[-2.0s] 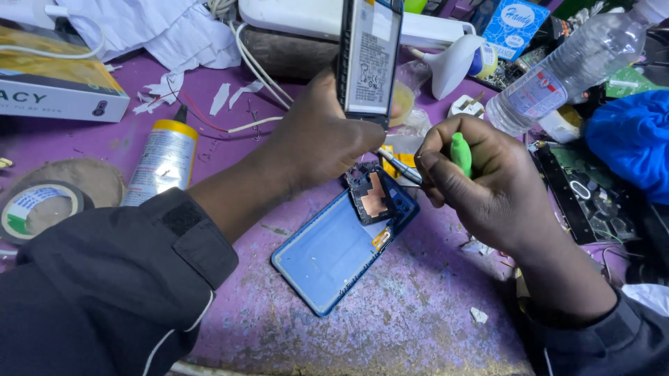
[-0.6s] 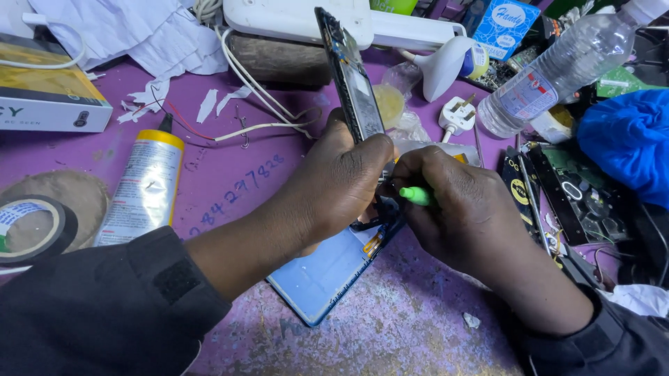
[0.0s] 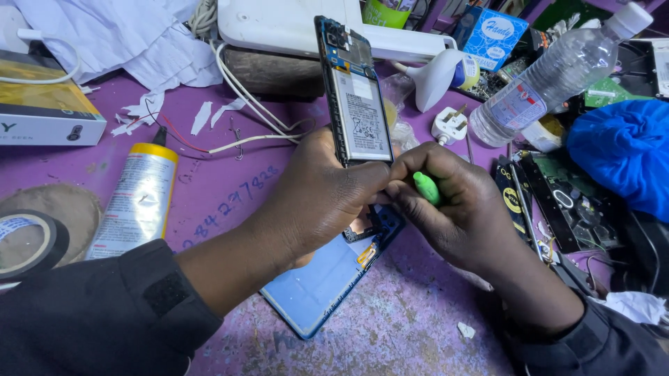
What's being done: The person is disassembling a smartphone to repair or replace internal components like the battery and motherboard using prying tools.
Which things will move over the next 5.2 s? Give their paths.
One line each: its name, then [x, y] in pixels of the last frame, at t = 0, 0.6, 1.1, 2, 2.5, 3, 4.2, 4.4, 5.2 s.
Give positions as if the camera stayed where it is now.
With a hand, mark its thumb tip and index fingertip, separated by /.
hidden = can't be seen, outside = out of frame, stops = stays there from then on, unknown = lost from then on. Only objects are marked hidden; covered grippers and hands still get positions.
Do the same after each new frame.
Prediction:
opened smartphone with exposed battery: [356, 102] [359, 111] [363, 114] [365, 113] [366, 115] [362, 116] [355, 101] stops
green screwdriver: [425, 188] [427, 181] [493, 159] [471, 166] [468, 170] [456, 186] [431, 191] [429, 189] [435, 193]
left hand: [411, 158]/[395, 156] [405, 166]/[402, 147] [401, 165]/[392, 143] [408, 169]/[394, 156] [409, 179]/[395, 163] [390, 183]/[383, 159] [371, 154]/[371, 144] [371, 152]/[368, 148] [359, 151]/[374, 136]
right hand: [393, 188]/[392, 183] [392, 186]/[393, 179] [489, 147]/[472, 149] [458, 170]/[490, 152] [454, 176]/[488, 157] [417, 196]/[457, 179] [443, 185]/[463, 216] [438, 188]/[451, 197] [429, 202]/[444, 190]

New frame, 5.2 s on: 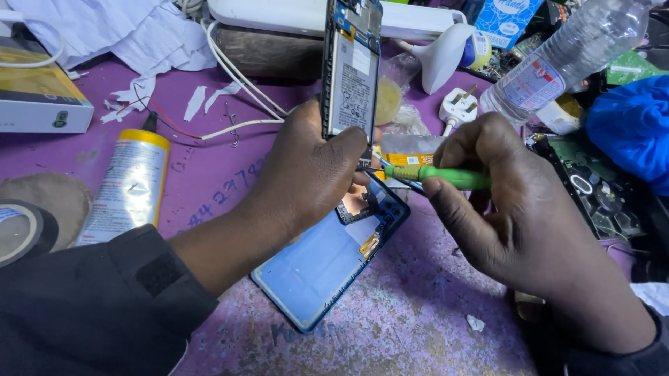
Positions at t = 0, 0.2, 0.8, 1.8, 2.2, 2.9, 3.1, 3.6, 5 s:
opened smartphone with exposed battery: [352, 79] [354, 76] [349, 55] [351, 59] [354, 60] [349, 81] [373, 91] [393, 82] [435, 117]
green screwdriver: [439, 176] [437, 175] [454, 207] [407, 228] [383, 242] [377, 249] [370, 257] [407, 247] [450, 195]
left hand: [358, 134]/[375, 119] [352, 124]/[373, 119] [365, 79]/[373, 110] [374, 91]/[370, 119] [373, 89]/[369, 116] [345, 56]/[338, 134] [316, 50]/[411, 151] [320, 42]/[432, 83] [419, 216]/[411, 190]
right hand: [432, 186]/[449, 173] [428, 186]/[450, 177] [458, 176]/[441, 206] [376, 251]/[387, 248] [362, 266]/[350, 254] [362, 261]/[348, 258] [359, 262]/[351, 255] [390, 264]/[377, 259] [413, 190]/[423, 190]

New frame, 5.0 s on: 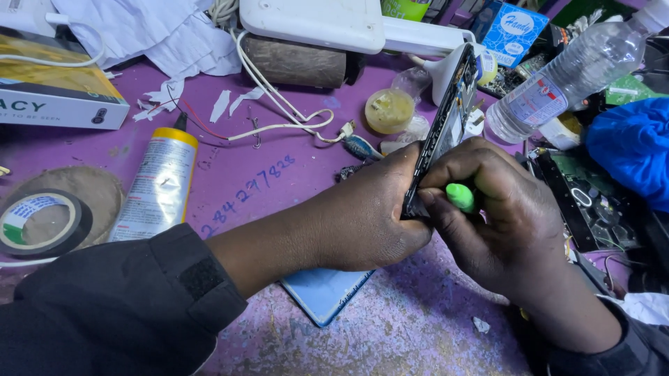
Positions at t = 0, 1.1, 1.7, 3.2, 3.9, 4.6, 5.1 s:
opened smartphone with exposed battery: [445, 125] [459, 211] [484, 253] [435, 284] [433, 286] [438, 280] [441, 279]
green screwdriver: [460, 196] [520, 167] [527, 187] [466, 186] [462, 194] [548, 176] [538, 190]
left hand: [428, 217]/[421, 192] [437, 206]/[430, 210] [454, 214]/[433, 225] [428, 216]/[428, 229] [428, 223]/[423, 237] [437, 215]/[463, 210] [442, 216]/[463, 215]
right hand: [425, 191]/[435, 191] [454, 183]/[461, 171] [456, 200]/[471, 203] [427, 212]/[427, 212] [426, 217]/[434, 217] [529, 177]/[518, 164] [495, 202]/[552, 181]

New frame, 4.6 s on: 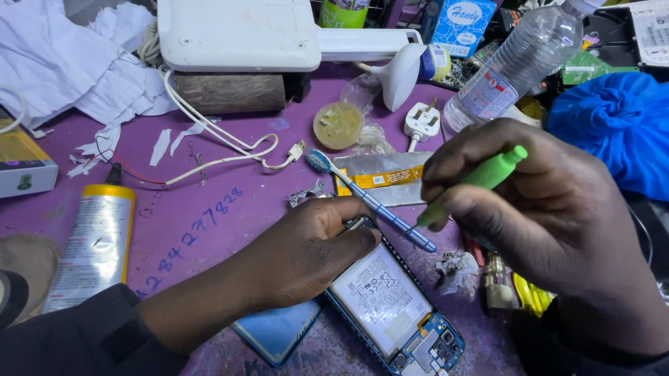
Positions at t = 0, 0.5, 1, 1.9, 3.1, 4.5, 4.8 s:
opened smartphone with exposed battery: [389, 300] [392, 299] [390, 302] [384, 303] [384, 314] [383, 312] [384, 322]
green screwdriver: [470, 188] [461, 204] [458, 206] [441, 227] [449, 236] [440, 236] [443, 224]
left hand: [380, 233]/[412, 221] [385, 233]/[412, 226] [381, 238]/[410, 233] [378, 234]/[399, 245] [364, 247]/[351, 267] [364, 243]/[335, 258] [368, 251]/[344, 268]
right hand: [451, 192]/[442, 177] [423, 220]/[471, 195] [418, 219]/[469, 195] [394, 248]/[420, 219] [410, 243]/[466, 239] [417, 249]/[433, 230] [428, 228]/[435, 208]

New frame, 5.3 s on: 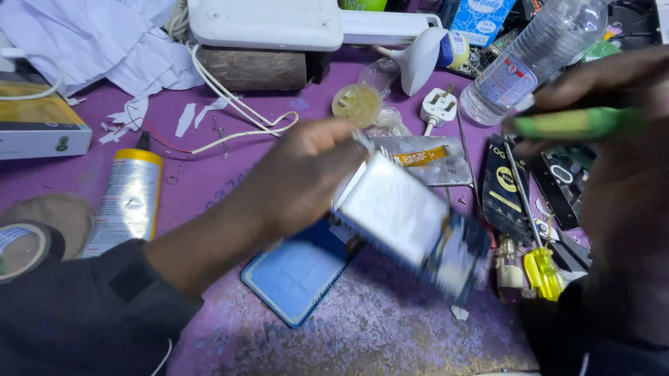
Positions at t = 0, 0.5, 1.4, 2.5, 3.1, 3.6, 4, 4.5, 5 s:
opened smartphone with exposed battery: [408, 217] [372, 68] [318, 56] [380, 154] [383, 164] [369, 198] [378, 211] [371, 191] [368, 191]
green screwdriver: [570, 124] hidden hidden [508, 120] [495, 128] [479, 153] [512, 231] [506, 230] hidden
black motherboard cover with copper patch: [330, 179] [330, 179] [326, 189] [434, 100] [427, 114] [419, 149] [428, 164] [418, 133] [415, 132]
left hand: [368, 146]/[385, 163] [350, 142]/[346, 57] [316, 102]/[321, 53] [378, 162]/[392, 126] [384, 166]/[393, 145] [385, 137]/[387, 177] [395, 147]/[362, 186] [380, 123]/[339, 159] [381, 116]/[335, 155]
right hand: outside/[565, 92] [374, 190]/[375, 174] [314, 225]/[342, 204] [459, 120]/[459, 80] [444, 129]/[444, 84] [433, 164]/[442, 158] [437, 136]/[441, 168] [431, 163]/[442, 183] [413, 158]/[434, 188]

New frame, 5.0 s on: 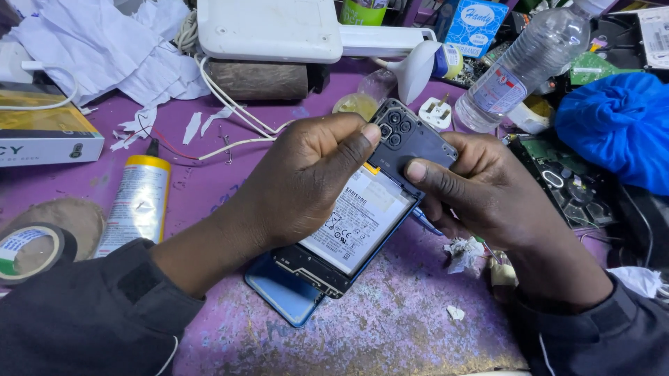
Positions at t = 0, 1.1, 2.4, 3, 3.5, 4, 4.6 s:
opened smartphone with exposed battery: [366, 201] [347, 183] [350, 186] [354, 195] [324, 153] [324, 168] [328, 176]
green screwdriver: hidden [454, 207] [449, 195] [448, 197] [479, 198] [379, 275] [432, 269]
black motherboard cover with copper patch: [410, 145] [381, 130] [383, 136] [386, 142] [342, 92] [350, 115] [355, 126]
left hand: [378, 131]/[335, 167] [376, 134]/[376, 151] [353, 103]/[357, 156] [365, 124]/[365, 163] [339, 95]/[339, 107] [349, 127]/[320, 122] [353, 139]/[330, 136]
right hand: [408, 170]/[430, 197] [418, 144]/[418, 194] [419, 140]/[419, 196] [417, 146]/[417, 185] [447, 161]/[423, 144] [346, 281]/[329, 282] [410, 245]/[401, 239]

